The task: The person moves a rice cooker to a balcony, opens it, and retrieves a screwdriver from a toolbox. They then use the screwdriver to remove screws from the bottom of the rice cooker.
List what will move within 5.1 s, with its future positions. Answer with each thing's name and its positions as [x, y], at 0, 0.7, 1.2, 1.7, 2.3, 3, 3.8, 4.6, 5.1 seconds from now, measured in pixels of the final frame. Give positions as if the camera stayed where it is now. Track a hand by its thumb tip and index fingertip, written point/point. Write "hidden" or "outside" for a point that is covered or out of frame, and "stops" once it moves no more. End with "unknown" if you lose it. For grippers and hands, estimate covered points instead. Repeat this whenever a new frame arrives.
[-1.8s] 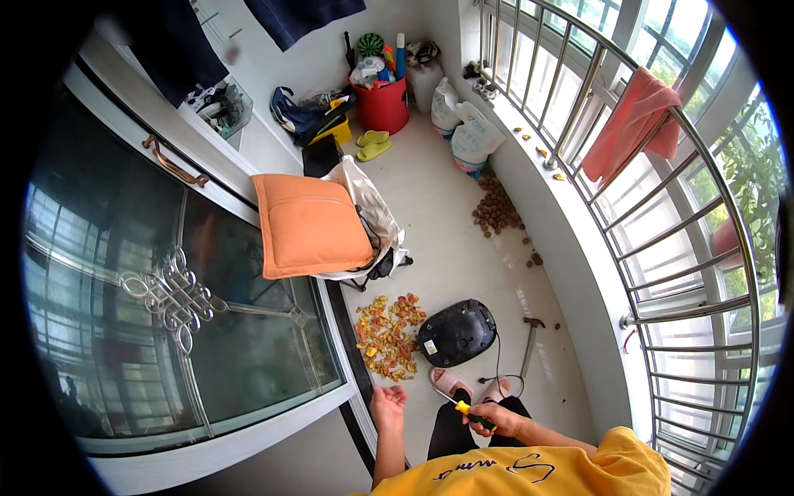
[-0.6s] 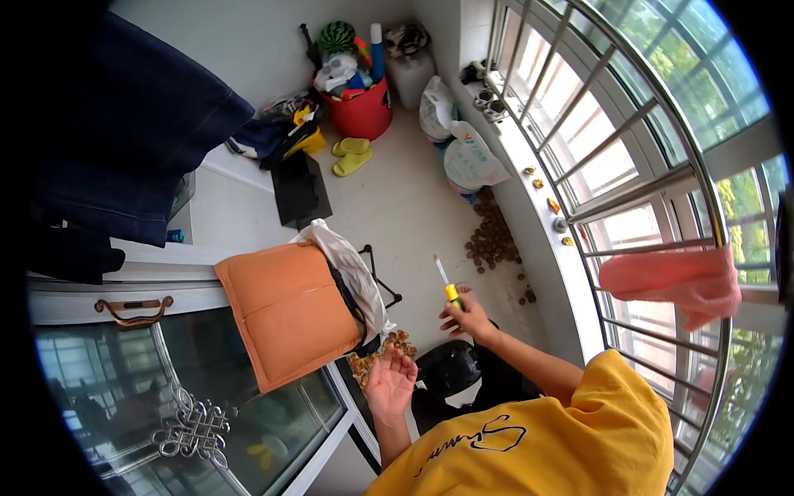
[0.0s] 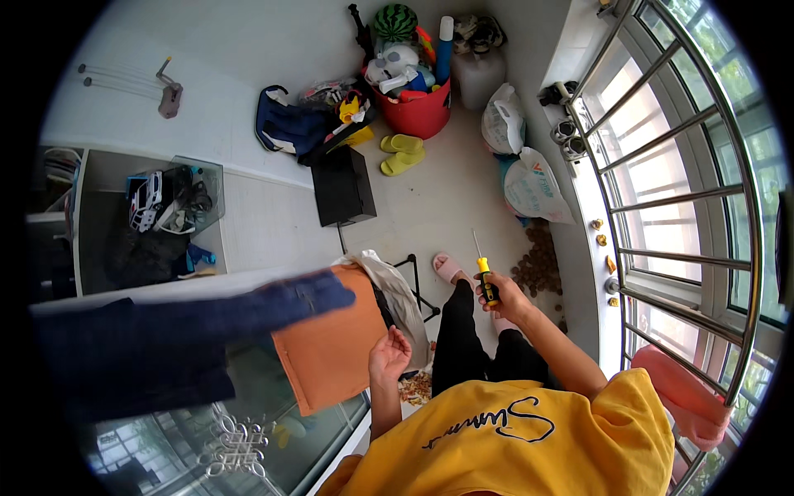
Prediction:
yellow and black screwdriver: [484, 267] [427, 164] [420, 162] [394, 173] [355, 185] hidden hidden hidden hidden
left hand: [386, 334]/[391, 331] [356, 201]/[364, 199] [365, 191]/[369, 192] [356, 187]/[356, 186] [340, 182]/[339, 180] [383, 196]/[392, 195] [384, 222]/[384, 207] [376, 334]/[367, 316] [289, 265]/[284, 248]
right hand: [487, 276]/[478, 279] [432, 168]/[426, 172] [422, 163]/[423, 168] [393, 176]/[399, 178] [355, 200]/[358, 195] [452, 187]/[457, 193] [369, 225]/[349, 214] [329, 345]/[290, 328] [216, 241]/[207, 239]

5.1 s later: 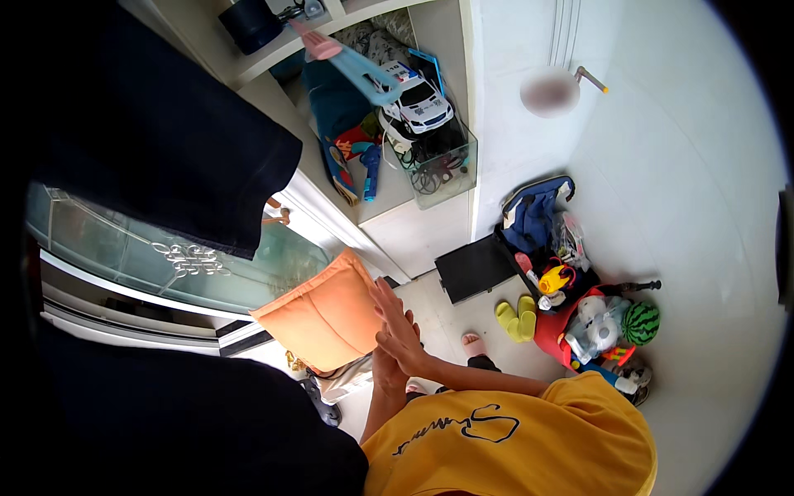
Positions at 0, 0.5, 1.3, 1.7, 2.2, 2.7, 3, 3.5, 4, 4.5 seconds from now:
white toy police car: [416, 99] [416, 99] [416, 99] [416, 99] [404, 88] [401, 83] [403, 52] [408, 42] stops
black device with bundled cord: hidden hidden hidden hidden [416, 151] [422, 152] [413, 135] [413, 121] [411, 117] [366, 98]
left hand: [380, 338]/[396, 327] [381, 309]/[396, 295] [440, 258]/[429, 234] [411, 223]/[407, 214] [399, 148]/[391, 148] [410, 142]/[410, 147] [434, 143]/[416, 152] [425, 141]/[402, 139] [430, 132]/[412, 137] [370, 89]/[361, 94]
right hand: [377, 336]/[379, 289] [381, 348]/[375, 297] [442, 215]/[438, 209] [454, 158]/[463, 142] [416, 121]/[434, 84] [403, 102]/[430, 84] [413, 50]/[409, 65] [421, 40]/[419, 55] stops

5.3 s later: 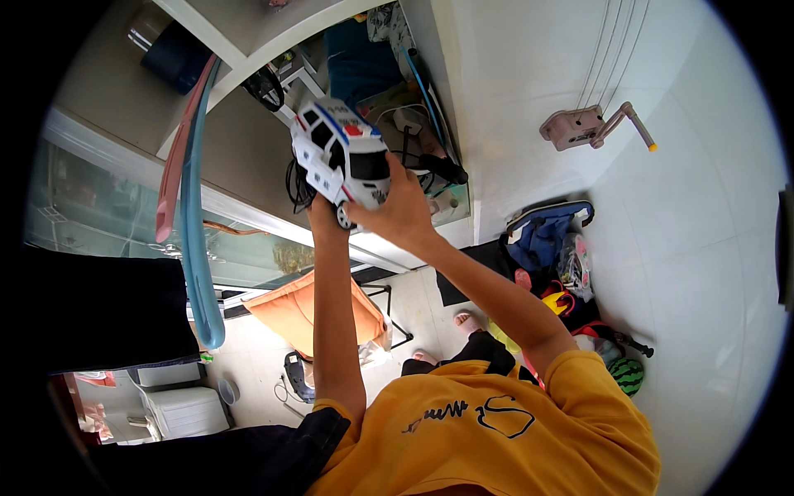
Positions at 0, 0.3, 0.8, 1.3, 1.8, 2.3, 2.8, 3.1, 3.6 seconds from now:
white toy police car: [340, 155] [340, 167] [336, 193] [329, 201] [323, 212] [329, 213] [327, 215] [327, 211] [319, 203]
black device with bundled cord: [304, 186] [314, 205] hidden hidden hidden hidden hidden hidden hidden
black hair curling iron: [443, 169] [443, 169] [443, 169] [434, 142] [404, 182] stops
white charger with cable: [407, 122] [407, 122] [407, 122] [407, 122] [407, 122] [407, 126] [408, 132] [411, 120] [392, 115]
left hand: [325, 179]/[329, 163] [292, 197]/[323, 169] [311, 208]/[329, 188] [307, 224]/[319, 205] [306, 240]/[317, 220] [309, 245]/[323, 226] [309, 241]/[319, 222] [306, 237]/[319, 217] [296, 228]/[309, 208]
right hand: [354, 209]/[390, 157] [358, 230]/[387, 164] [380, 220]/[389, 171] [462, 156]/[459, 144] [409, 145]/[413, 147] [389, 118]/[392, 117] [403, 96]/[398, 109] [409, 148]/[418, 146] [398, 138]/[407, 127]

